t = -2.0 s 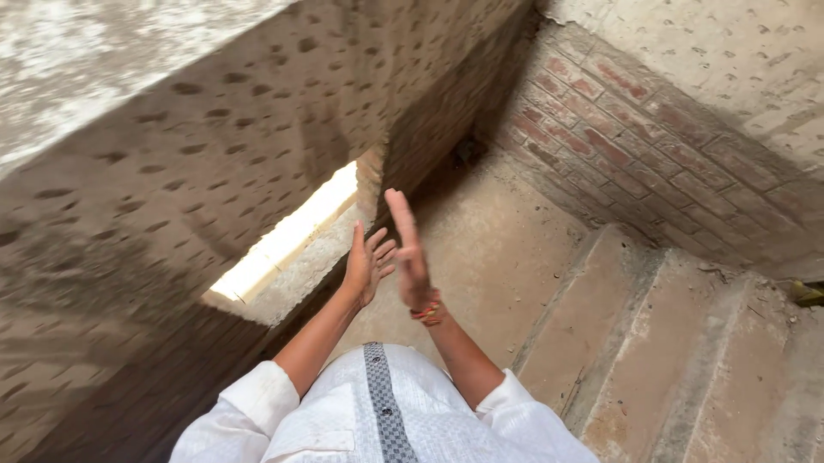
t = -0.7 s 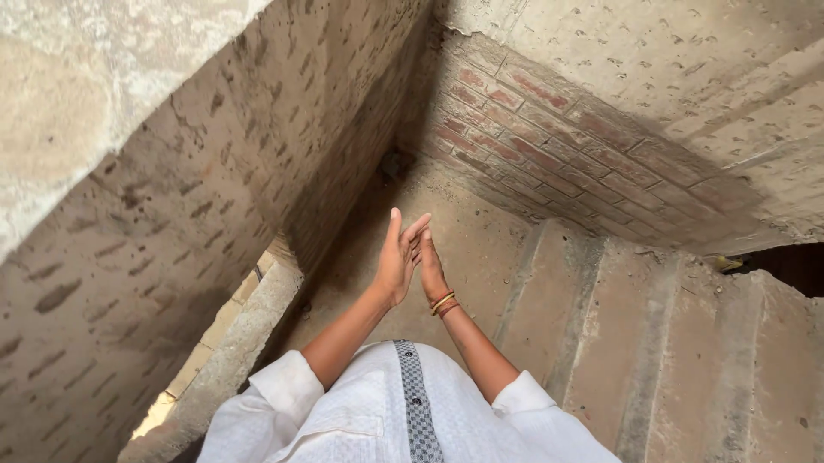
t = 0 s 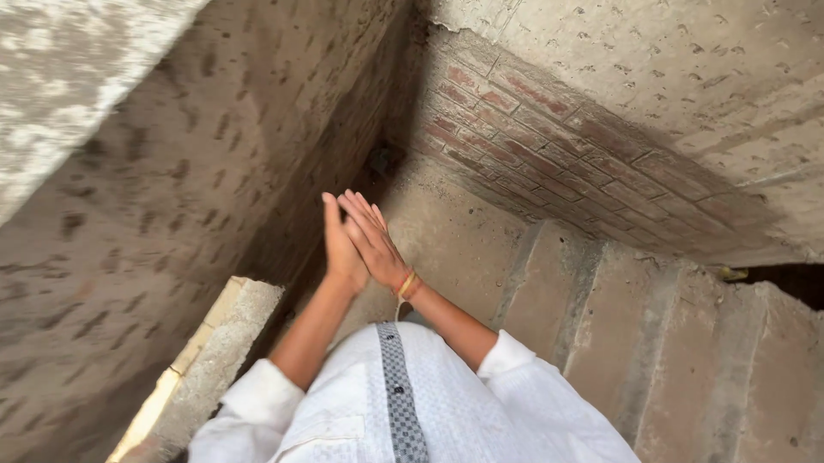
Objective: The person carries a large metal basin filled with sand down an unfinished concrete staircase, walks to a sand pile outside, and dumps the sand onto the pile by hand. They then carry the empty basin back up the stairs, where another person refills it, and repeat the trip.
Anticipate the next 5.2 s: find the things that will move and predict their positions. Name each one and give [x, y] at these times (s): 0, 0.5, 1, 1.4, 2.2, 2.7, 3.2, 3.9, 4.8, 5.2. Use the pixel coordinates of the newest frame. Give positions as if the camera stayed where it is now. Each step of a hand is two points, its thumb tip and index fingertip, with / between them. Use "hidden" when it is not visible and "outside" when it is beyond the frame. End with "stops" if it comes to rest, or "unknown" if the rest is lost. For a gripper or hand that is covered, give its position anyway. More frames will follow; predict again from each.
left hand: [331, 201]/[366, 192] [421, 172]/[413, 152] [355, 173]/[340, 168] [425, 148]/[408, 121] [391, 135]/[396, 111] [377, 158]/[406, 160] [474, 205]/[473, 170] [494, 167]/[528, 180] [593, 215]/[595, 233] [614, 268]/[635, 248]
right hand: [353, 231]/[351, 194] [411, 171]/[371, 192] [381, 188]/[351, 194] [396, 171]/[395, 134] [406, 135]/[371, 139] [415, 182]/[404, 141] [478, 191]/[433, 186] [521, 216]/[520, 180] [609, 243]/[614, 215] [621, 256]/[584, 218]

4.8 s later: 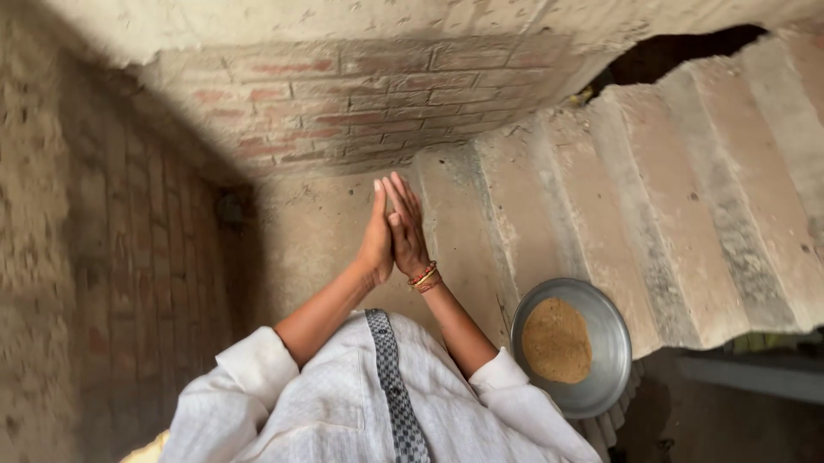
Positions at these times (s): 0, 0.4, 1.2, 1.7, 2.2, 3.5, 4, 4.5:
left hand: [376, 187]/[405, 189] [416, 236]/[428, 197] [421, 220]/[447, 245] [502, 237]/[501, 235] [583, 277]/[581, 288] [614, 262]/[607, 275] [648, 297]/[627, 327] [572, 314]/[549, 304]
right hand: [396, 215]/[395, 174] [428, 205]/[381, 186] [445, 253]/[444, 238] [582, 290]/[536, 235] [566, 295]/[555, 282] [657, 296]/[622, 265] [624, 347]/[607, 349] [667, 370]/[637, 361]

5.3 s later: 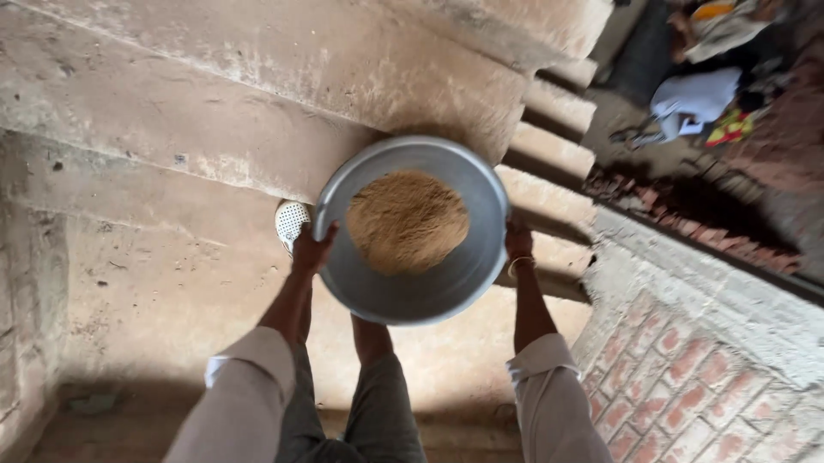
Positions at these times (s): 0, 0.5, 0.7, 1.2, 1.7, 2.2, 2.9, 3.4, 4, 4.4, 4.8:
large grey metal basin: [411, 230] [340, 298] [317, 343] [389, 385] [439, 322] [461, 142] outside hidden hidden hidden hidden
left hand: [339, 222]/[313, 221] [213, 230]/[183, 220] [147, 244]/[98, 217] [234, 223]/[161, 161] [438, 60]/[324, 43] outside unknown
right hand: [507, 214]/[512, 216] [487, 282]/[486, 270] [507, 348]/[503, 324] outside/[579, 433] [695, 272]/[677, 223] outside unknown

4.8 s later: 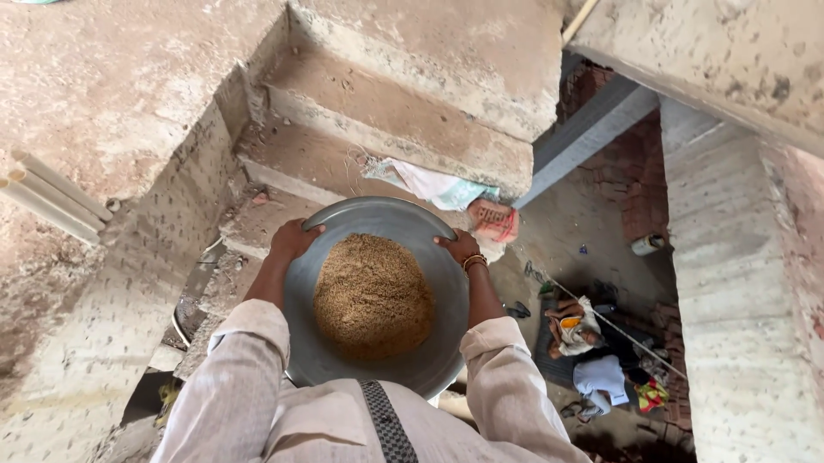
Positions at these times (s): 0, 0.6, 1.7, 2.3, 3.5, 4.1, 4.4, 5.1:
large grey metal basin: [376, 298] [384, 236] [417, 149] [420, 89] outside outside outside outside
left hand: [325, 227]/[311, 226] [329, 165]/[316, 170] [378, 62]/[362, 75] [372, 5]/[355, 20] outside outside outside outside
right hand: [434, 239]/[446, 239] [440, 174]/[463, 170] [482, 107]/[494, 115] [481, 45]/[490, 58] outside outside outside outside

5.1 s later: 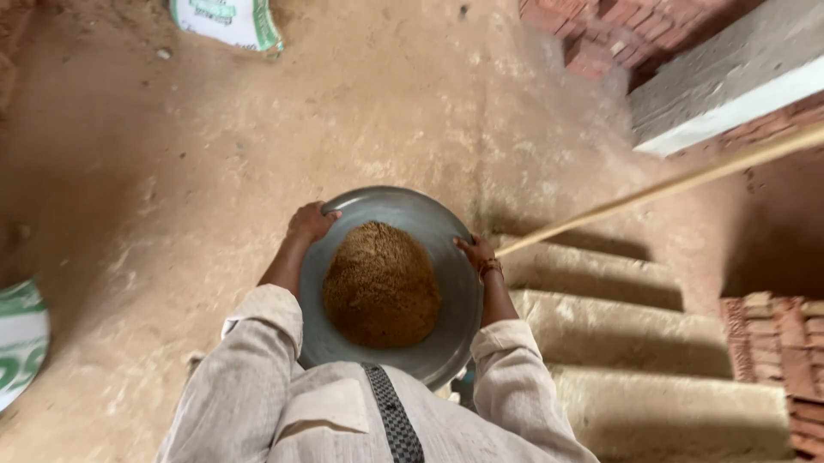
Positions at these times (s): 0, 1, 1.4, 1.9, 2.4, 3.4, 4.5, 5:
large grey metal basin: [388, 288] [457, 136] [468, 107] [478, 26] outside outside outside outside
left hand: [342, 212]/[331, 217] [431, 36]/[418, 47] [446, 23]/[433, 27] outside outside outside outside outside
right hand: [453, 239]/[461, 237] [535, 106]/[544, 117] [531, 87]/[539, 103] outside/[541, 10] outside outside outside outside

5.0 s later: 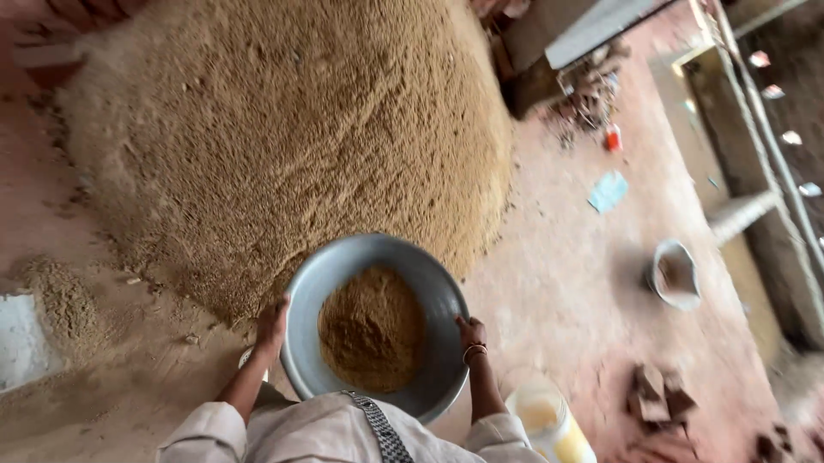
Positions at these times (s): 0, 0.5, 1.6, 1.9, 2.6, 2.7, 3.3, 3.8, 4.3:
large grey metal basin: [375, 329] [400, 196] [372, 324] [271, 400] outside outside outside outside outside
left hand: [284, 294]/[288, 312] [298, 108]/[290, 130] [257, 322]/[257, 347] [93, 451]/outside outside outside outside outside outside
right hand: [455, 309]/[466, 317] [474, 181]/[474, 173] [457, 272]/[459, 265] [386, 315]/[399, 317] outside outside outside outside outside

